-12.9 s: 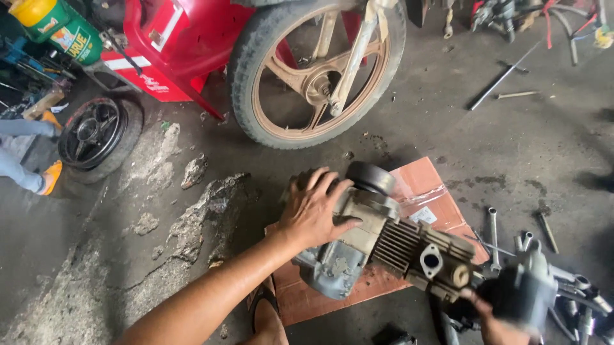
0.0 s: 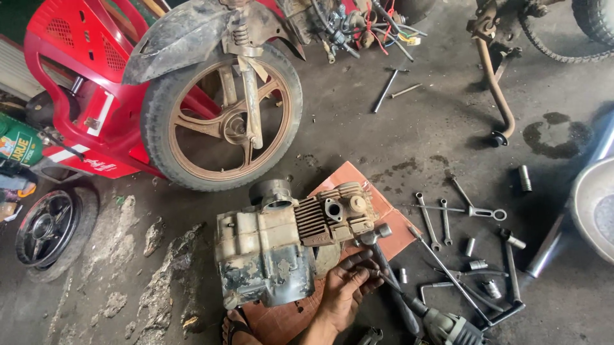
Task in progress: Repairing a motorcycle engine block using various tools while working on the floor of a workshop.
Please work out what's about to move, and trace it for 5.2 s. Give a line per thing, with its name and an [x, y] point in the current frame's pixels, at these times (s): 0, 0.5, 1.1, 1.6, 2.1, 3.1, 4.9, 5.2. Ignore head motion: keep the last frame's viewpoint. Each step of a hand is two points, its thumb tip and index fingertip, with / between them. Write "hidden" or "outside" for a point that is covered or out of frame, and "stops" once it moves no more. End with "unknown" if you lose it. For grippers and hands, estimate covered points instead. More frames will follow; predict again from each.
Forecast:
cordless impact wrench with socket: hidden hidden [391, 328] [390, 331] [388, 331] [378, 325] [438, 331] [453, 317]
left hand: [365, 267]/[369, 257] [367, 263]/[370, 255] [357, 252]/[372, 247] [356, 246]/[367, 249] [354, 245]/[365, 251] [352, 257]/[355, 261] [388, 258]/[369, 246] [364, 279]/[362, 277]

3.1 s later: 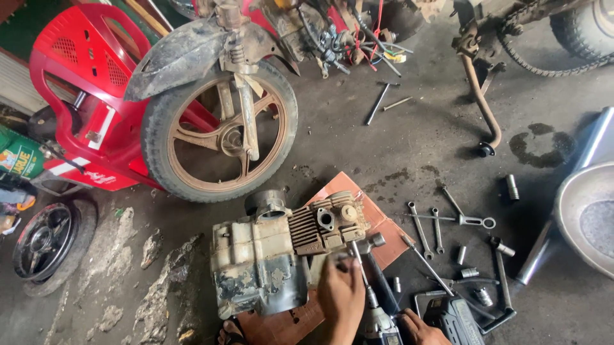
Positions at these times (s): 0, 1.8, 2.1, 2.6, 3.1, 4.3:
cordless impact wrench with socket: [381, 328] [464, 340] [486, 326] [481, 318] [448, 266] [448, 266]
long cover bolt: hidden hidden [357, 253] [453, 244] [595, 229] hidden
left hand: [351, 256]/[354, 260] [385, 255]/[366, 244] [363, 278]/[361, 275] [437, 341]/[427, 333] [573, 256]/[568, 246] [310, 201]/[310, 185]
right hand: [413, 329]/[404, 313] outside/[462, 336] [486, 323]/[478, 304] [477, 331]/[472, 307] outside/[500, 334] [422, 152]/[421, 141]

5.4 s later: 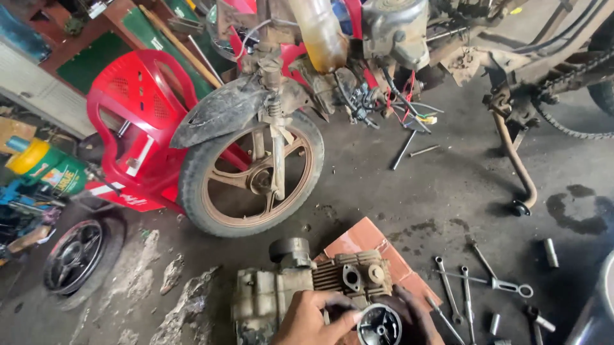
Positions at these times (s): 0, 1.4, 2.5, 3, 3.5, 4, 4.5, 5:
motorcycle engine block: [302, 292] [302, 292] [302, 292] [305, 307] [303, 309] [308, 317] [302, 323] [299, 325]
left hand: [357, 316]/[355, 309] [350, 317]/[356, 319] [271, 283]/[257, 259] [250, 307]/[222, 311] [249, 304]/[222, 302] [257, 291]/[235, 275] [266, 283]/[254, 254] [273, 281]/[273, 245]

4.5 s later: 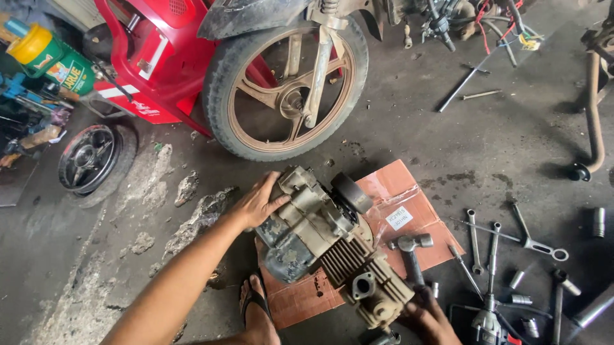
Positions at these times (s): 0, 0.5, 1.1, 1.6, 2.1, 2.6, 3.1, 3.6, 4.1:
motorcycle engine block: [321, 240] [318, 241] [313, 241] [310, 235] [309, 224] [298, 224] [298, 219] [295, 211] [288, 207]
left hand: [287, 197]/[275, 169] [297, 196]/[298, 161] [306, 196]/[323, 159] [259, 227]/[241, 216] [295, 317]/[310, 297] [269, 304]/[284, 281] [255, 284]/[275, 269] [241, 278]/[272, 266] [231, 261]/[263, 257]
right hand: [414, 305]/[417, 286] [370, 340]/[375, 306] outside/[351, 315] outside/[342, 318] [359, 219]/[364, 193] [337, 197]/[336, 191] [340, 193]/[350, 180] [359, 194]/[351, 185] [339, 215]/[347, 189]

